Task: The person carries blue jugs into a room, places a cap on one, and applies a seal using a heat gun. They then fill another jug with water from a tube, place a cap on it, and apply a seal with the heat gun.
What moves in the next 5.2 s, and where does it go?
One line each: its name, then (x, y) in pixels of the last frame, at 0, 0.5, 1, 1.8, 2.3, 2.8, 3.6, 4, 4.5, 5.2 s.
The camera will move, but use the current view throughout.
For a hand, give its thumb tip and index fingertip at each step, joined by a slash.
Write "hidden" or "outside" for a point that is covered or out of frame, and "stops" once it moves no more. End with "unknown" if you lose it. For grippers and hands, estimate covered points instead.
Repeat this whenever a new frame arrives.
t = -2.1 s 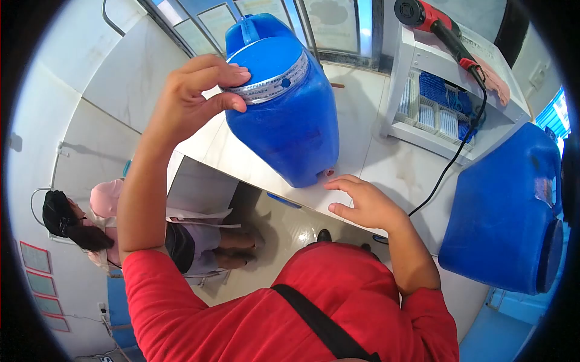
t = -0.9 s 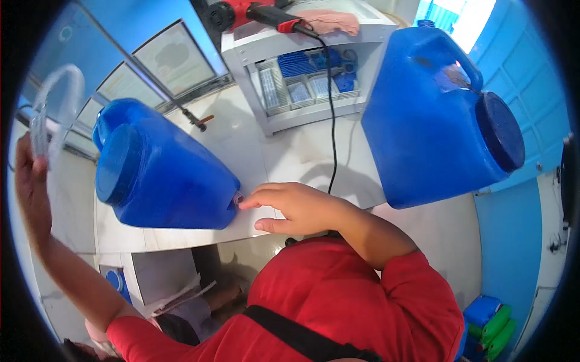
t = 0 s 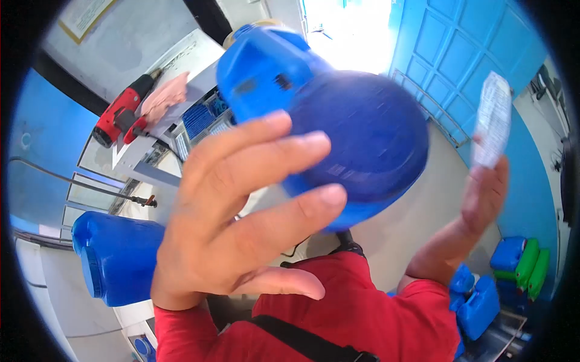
blue jug with black markings: (290, 95) (331, 118) (326, 93) (268, 152) stops
dark blue jug cap: (361, 134) (304, 168) (364, 135) (350, 144) stops
printed plastic seal band with blue logo: (492, 119) (327, 38) (295, 59) hidden hidden hidden hidden hidden hidden hidden
white printed shrink seal band: hidden hidden hidden hidden hidden hidden hidden hidden (135, 247) (101, 319)
left hand: (327, 299)/(326, 203) (356, 259)/(315, 187) (410, 209)/(390, 157) (95, 231)/(73, 214) (100, 292)/(76, 247) (77, 285)/(65, 259) (72, 265)/(70, 249) (75, 297)/(70, 271) (134, 244)/(136, 232) (125, 357)/(95, 323)
right hand: (484, 166)/(484, 151) (344, 57)/(343, 54) (308, 71)/(301, 55) (341, 48)/(333, 32) (230, 327)/(226, 309) (183, 156)/(185, 152) (167, 133)/(172, 128) (161, 135)/(167, 131) (150, 263)/(144, 252) (95, 292)/(96, 280)

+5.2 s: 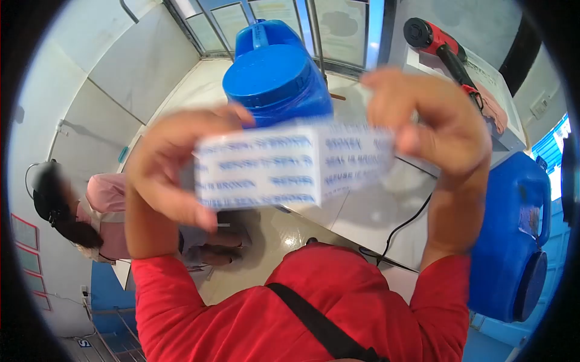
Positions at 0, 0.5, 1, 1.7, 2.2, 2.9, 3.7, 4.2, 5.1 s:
white printed shrink seal band: (295, 166) (266, 53) (257, 92) (268, 89) (288, 87) (292, 88) (282, 96) stops
red and black heat gun: (439, 43) (439, 43) (439, 43) (439, 43) (434, 41) (472, 24) (441, 161) (434, 184) (422, 197)
left hand: (204, 232)/(245, 144) (227, 62)/(231, 59) (206, 114)/(220, 91) (231, 118)/(239, 86) (286, 98)/(304, 36) (289, 101)/(309, 42) (284, 93)/(306, 37) (267, 101)/(305, 29) (250, 105)/(306, 29)
right hand: (400, 154)/(387, 133) (289, 22)/(300, 40) (286, 83)/(287, 70) (315, 78)/(313, 64) (432, 42)/(442, 32) (462, 27)/(461, 26) (424, 212)/(427, 176) (413, 236)/(419, 202) (410, 239)/(410, 222)

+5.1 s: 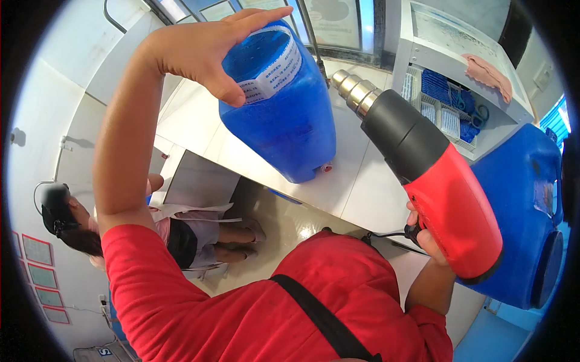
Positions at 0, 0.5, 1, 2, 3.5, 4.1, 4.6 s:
white printed shrink seal band: (270, 80) (272, 78) (272, 76) (272, 75) (252, 84) stops
red and black heat gun: (430, 176) (407, 193) (406, 177) (399, 186) (422, 158) (420, 173) (411, 188)
left hand: (236, 95)/(285, 12) (240, 98)/(292, 19) (240, 97)/(296, 27) (248, 101)/(289, 24) (244, 20)/(250, 15) (221, 25)/(232, 22) (210, 29)/(221, 31)
right hand: (421, 222)/(420, 204) (413, 232)/(408, 216) (404, 230)/(400, 216) (406, 217)/(401, 204) (415, 211)/(412, 201) (406, 218)/(410, 196) (409, 229)/(413, 200)

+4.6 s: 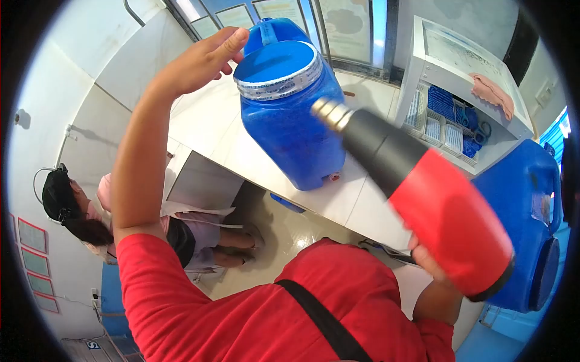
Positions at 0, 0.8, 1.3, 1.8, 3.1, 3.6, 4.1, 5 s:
blue jug with light blue cap: (292, 116) (292, 116) (292, 116) (292, 116) (297, 133) (338, 292) (340, 297) (474, 292)
white printed shrink seal band: (280, 86) (280, 86) (280, 86) (280, 86) (282, 121) (339, 303) (348, 297) (489, 296)
red and black heat gun: (421, 195) (499, 129) (448, 29) (460, 49) stops
left hand: (241, 30)/(247, 34) (313, 61)/(305, 33) (350, 74)/(342, 20) (315, 102)/(311, 29) (295, 64)/(276, 60) (297, 280)/(292, 282) (332, 303)/(328, 291) (476, 301)/(476, 295)
right hand: (420, 231)/(423, 205) (499, 167)/(480, 135) (448, 39)/(468, 32) (364, 77)/(377, 62) (338, 196)/(333, 188) (393, 272)/(379, 260) (414, 345)/(413, 344) outside

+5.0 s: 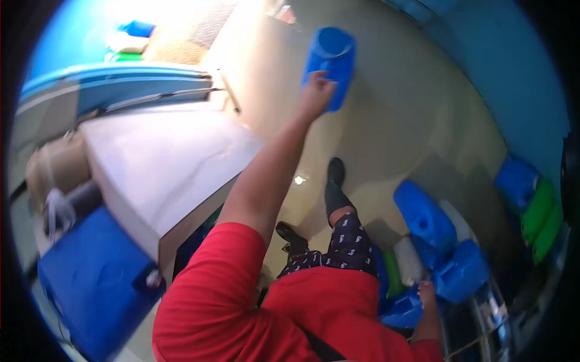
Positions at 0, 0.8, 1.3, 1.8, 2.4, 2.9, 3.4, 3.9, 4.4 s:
blue jug with light blue cap: (330, 65) (328, 29) stops
blue jug with black markings: (100, 281) (100, 281) (87, 278) (101, 333) (125, 313) (131, 315) (131, 315) (126, 314) (122, 317)
dark blue jug cap: (90, 359) (90, 359) (84, 349) hidden (117, 351) (121, 351) (121, 351) (124, 341) (123, 343)
left hand: (332, 82)/(324, 75) (210, 300)/(208, 291) (184, 312)/(181, 302) (156, 337)/(147, 325) (169, 342)/(166, 338) (158, 320)/(152, 316) outside (99, 336)/(103, 329) (110, 353)/(107, 348)

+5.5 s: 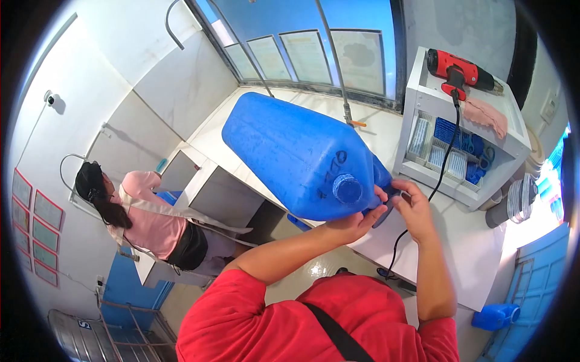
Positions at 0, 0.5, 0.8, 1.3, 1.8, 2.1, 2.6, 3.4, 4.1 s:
blue jug with black markings: (304, 156) (297, 157) (297, 158) (295, 159) (293, 160) (293, 157) (273, 108) (291, 110) (303, 151)
dark blue jug cap: (387, 201) (390, 190) (389, 190) (387, 190) (385, 190) (387, 184) (389, 197) (370, 228) (370, 226)
left hand: (383, 208)/(381, 194) (384, 206)/(382, 194) (385, 208)/(382, 197) (380, 207)/(377, 194) (380, 206)/(377, 196) (382, 205)/(381, 195) (353, 162)/(354, 155) (312, 95)/(307, 84) (285, 68)/(278, 90)
right hand: (396, 193)/(396, 183) (401, 185)/(401, 178) (395, 186)/(394, 188) (386, 193)/(393, 185) (392, 189)/(392, 185) (387, 187)/(396, 177) (377, 207)/(407, 179) (363, 246)/(385, 201) (362, 235)/(385, 210)

